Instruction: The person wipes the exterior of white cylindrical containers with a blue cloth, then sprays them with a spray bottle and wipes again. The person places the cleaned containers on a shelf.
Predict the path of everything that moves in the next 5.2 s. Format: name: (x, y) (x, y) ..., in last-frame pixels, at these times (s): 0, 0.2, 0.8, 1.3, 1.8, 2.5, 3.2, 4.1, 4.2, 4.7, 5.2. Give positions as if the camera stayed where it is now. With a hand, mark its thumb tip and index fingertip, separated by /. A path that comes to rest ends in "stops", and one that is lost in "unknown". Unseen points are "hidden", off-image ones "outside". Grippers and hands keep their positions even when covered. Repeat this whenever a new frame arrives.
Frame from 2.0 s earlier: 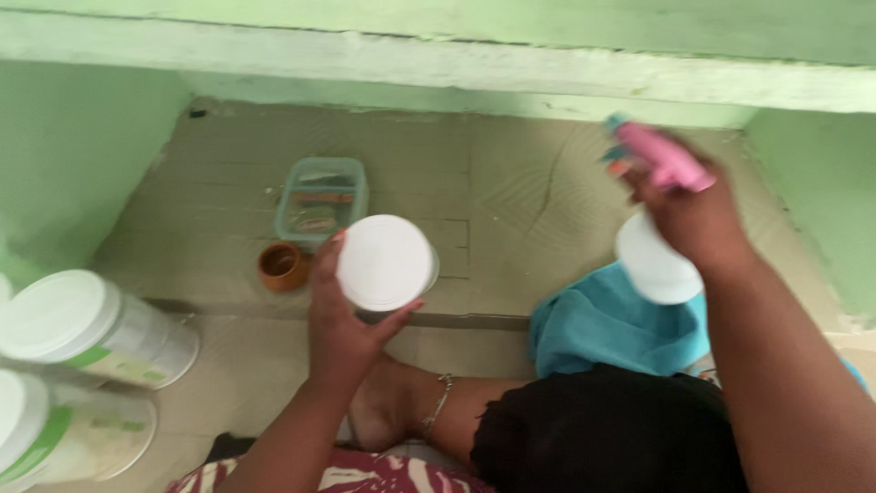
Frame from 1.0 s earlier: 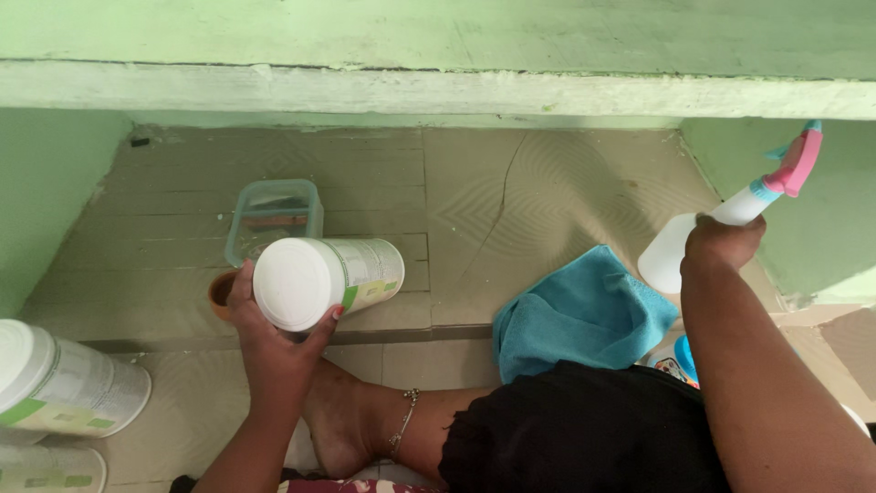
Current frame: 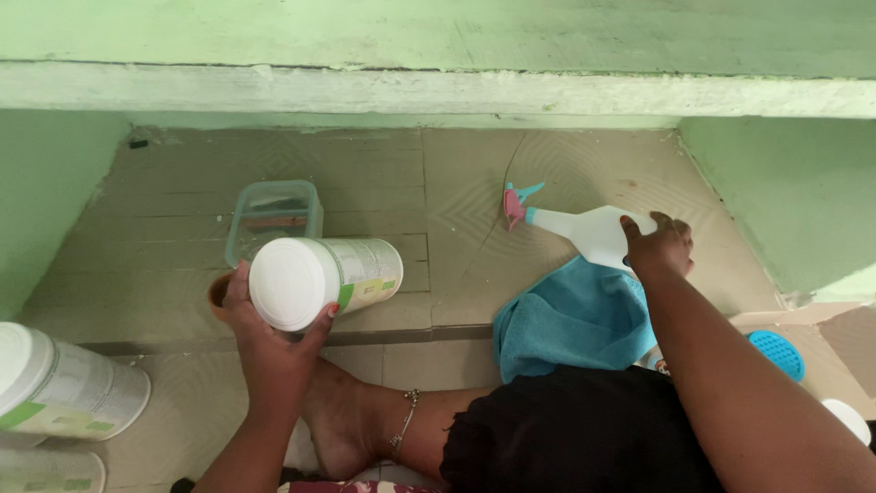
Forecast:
white canister with green label: (328, 279) (327, 278) (327, 281) (329, 282) (328, 282) (325, 281) (316, 279) (318, 291) (326, 293) (346, 292) (348, 292)
white spray bottle with pink trigger: (602, 234) (603, 237) (616, 228) (696, 212) (690, 213) (591, 265) stops
blue cloth: (572, 320) (572, 320) (572, 320) (572, 320) (572, 320) (568, 320) (507, 320) (379, 339) (382, 342) (395, 340) (391, 349)
left hand: (334, 308)/(244, 265) (333, 308)/(243, 266) (333, 311)/(246, 269) (333, 312)/(250, 269) (331, 311)/(247, 269) (330, 309)/(240, 269) (331, 308)/(237, 261) (344, 327)/(254, 274) (346, 333)/(261, 280) (365, 345)/(271, 288) (363, 353)/(280, 287)
right hand: (624, 223)/(659, 215) (622, 228)/(626, 207) (595, 256)/(615, 202) (654, 228)/(733, 211) (649, 231)/(733, 218) (606, 267)/(597, 248) (522, 241)/(509, 244) (354, 293)/(339, 270) (352, 297)/(335, 278) (343, 322)/(331, 307) (354, 308)/(346, 291)

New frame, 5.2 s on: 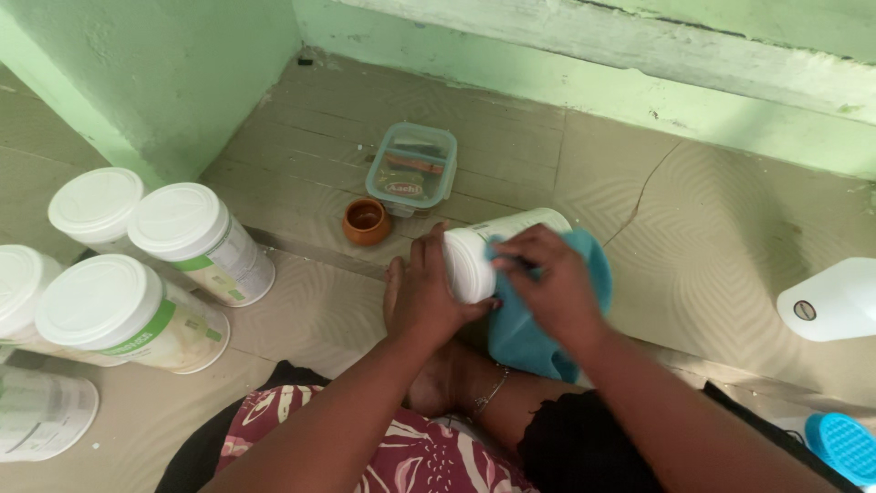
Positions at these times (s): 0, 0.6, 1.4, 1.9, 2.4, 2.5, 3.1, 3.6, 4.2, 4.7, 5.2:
white canister with green label: (498, 246) (499, 249) (505, 258) (497, 253) (498, 252) (498, 245) (497, 250) (496, 256) (500, 257) (499, 262) (503, 265)
left hand: (495, 308)/(438, 222) (485, 307)/(449, 219) (490, 313)/(447, 221) (496, 296)/(440, 225) (494, 305)/(437, 224) (493, 307)/(438, 225) (491, 318)/(449, 228) (494, 289)/(429, 225) (498, 306)/(446, 229) (497, 313)/(447, 228) (498, 321)/(461, 227)
right hand: (504, 263)/(501, 245) (496, 272)/(492, 253) (556, 235)/(556, 222) (525, 251)/(522, 234) (519, 252)/(516, 234) (500, 269)/(495, 251) (499, 264)/(493, 248) (537, 241)/(538, 227) (522, 244)/(521, 229) (532, 238)/(532, 224) (515, 246)/(512, 231)

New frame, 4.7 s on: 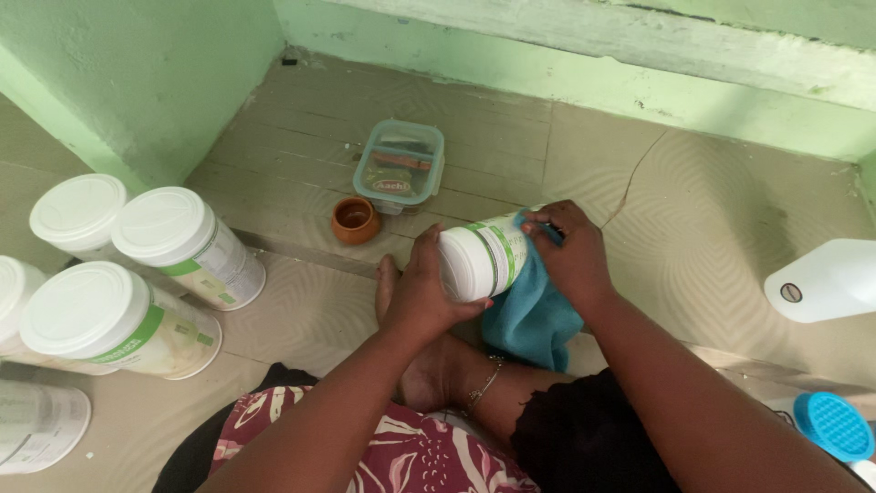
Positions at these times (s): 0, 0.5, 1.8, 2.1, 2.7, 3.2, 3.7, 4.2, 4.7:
left hand: (488, 306)/(436, 221) (490, 313)/(450, 220) (488, 304)/(441, 220) (485, 295)/(433, 218) (494, 301)/(447, 225) (490, 309)/(453, 223) (494, 300)/(433, 228) (495, 310)/(448, 225) (474, 281)/(417, 223)
right hand: (521, 229)/(521, 216) (504, 238)/(501, 223) (489, 254)/(482, 234) (536, 227)/(533, 211) (505, 243)/(498, 228) (501, 245)/(496, 227) (523, 237)/(521, 224) (549, 224)/(546, 210) (513, 252)/(508, 231)

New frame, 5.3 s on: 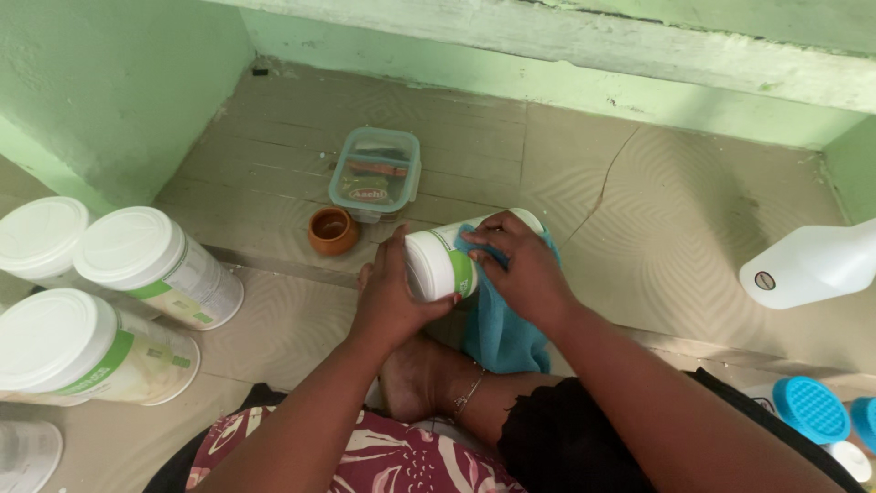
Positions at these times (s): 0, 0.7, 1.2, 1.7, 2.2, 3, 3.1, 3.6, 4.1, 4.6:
white canister with green label: (460, 256) (467, 265) (469, 259) (456, 256) (459, 256) (461, 255) (458, 257) (467, 264) (479, 261) (463, 259)
left hand: (453, 303)/(402, 224) (453, 320)/(424, 227) (458, 287)/(393, 228) (457, 289)/(398, 222) (451, 305)/(405, 214) (458, 289)/(402, 223) (458, 290)/(401, 221) (461, 310)/(421, 221) (476, 295)/(415, 220) (464, 292)/(414, 216)
right hand: (484, 257)/(476, 238) (509, 242)/(504, 223) (539, 236)/(537, 223) (499, 250)/(493, 231) (487, 252)/(477, 232) (492, 254)/(483, 235) (502, 247)/(494, 228) (495, 255)/(489, 237) (547, 234)/(543, 222) (505, 247)/(499, 230)

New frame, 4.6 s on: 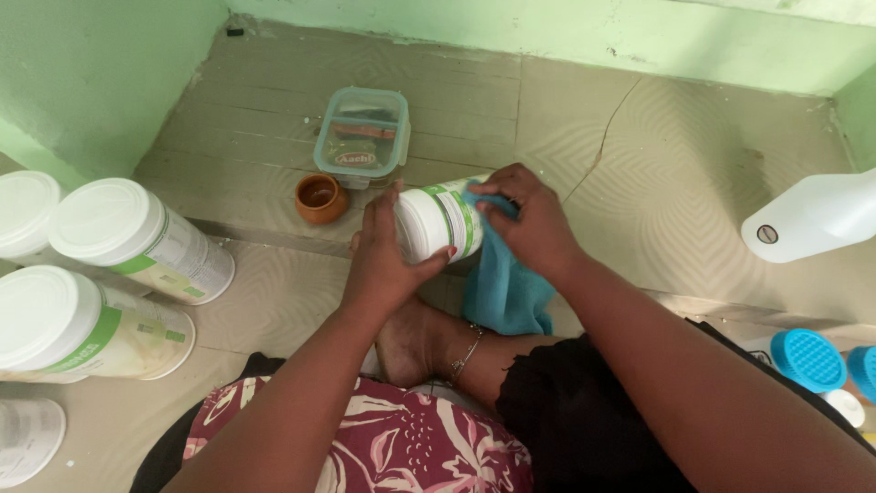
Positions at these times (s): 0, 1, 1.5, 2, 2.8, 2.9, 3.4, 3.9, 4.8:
white canister with green label: (449, 222) (454, 231) (455, 230) (450, 229) (456, 229) (453, 228) (479, 223) (465, 195) (439, 220)
blue cloth: (506, 277) (513, 278) (512, 282) (511, 279) (517, 282) (512, 284) (523, 278) (527, 252) (491, 267)
left hand: (451, 256)/(397, 179) (447, 250)/(377, 192) (465, 275)/(424, 192) (455, 278)/(418, 181) (446, 246)/(390, 191) (452, 266)/(407, 185) (447, 282)/(426, 194) (435, 273)/(397, 194) (473, 264)/(424, 173)
right hand: (492, 209)/(486, 192) (527, 194)/(520, 183) (489, 207)/(480, 192) (480, 211)/(472, 194) (517, 198)/(514, 184) (501, 203)/(496, 189) (553, 200)/(547, 193) (536, 158)/(525, 140) (471, 179)/(459, 156)

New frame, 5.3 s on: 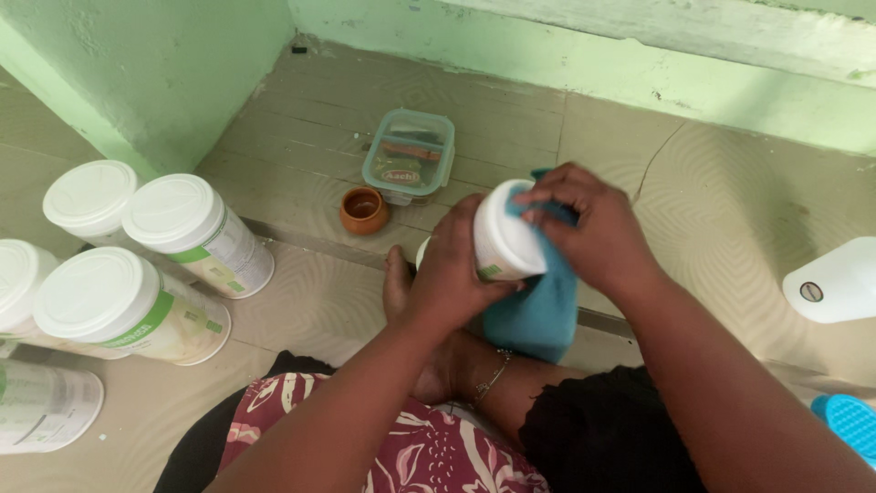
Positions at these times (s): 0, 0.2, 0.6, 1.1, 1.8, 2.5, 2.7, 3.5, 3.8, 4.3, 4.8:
white canister with green label: (493, 238) (497, 240) (493, 233) (500, 242) (506, 246) (496, 240) (496, 231) (484, 214) (546, 232) (529, 255) (485, 240)
blue cloth: (539, 290) (542, 293) (545, 295) (548, 299) (549, 299) (537, 291) (538, 291) (537, 293) (521, 335) (484, 305) (548, 285)
left hand: (522, 284)/(477, 193) (526, 289)/(485, 196) (522, 283)/(476, 192) (522, 293)/(488, 199) (525, 297)/(495, 202) (521, 290)/(484, 196) (519, 284)/(478, 190) (504, 275)/(441, 177) (525, 297)/(528, 211) (477, 224)/(452, 187) (508, 273)/(445, 182)
right hand: (532, 223)/(521, 205) (534, 205)/(523, 184) (544, 254)/(522, 239) (546, 224)/(529, 210) (553, 211)/(547, 196) (534, 212)/(526, 196) (551, 229)/(542, 217) (569, 229)/(566, 221) (578, 211)/(572, 202) (575, 196)/(570, 183) (586, 196)/(579, 183)

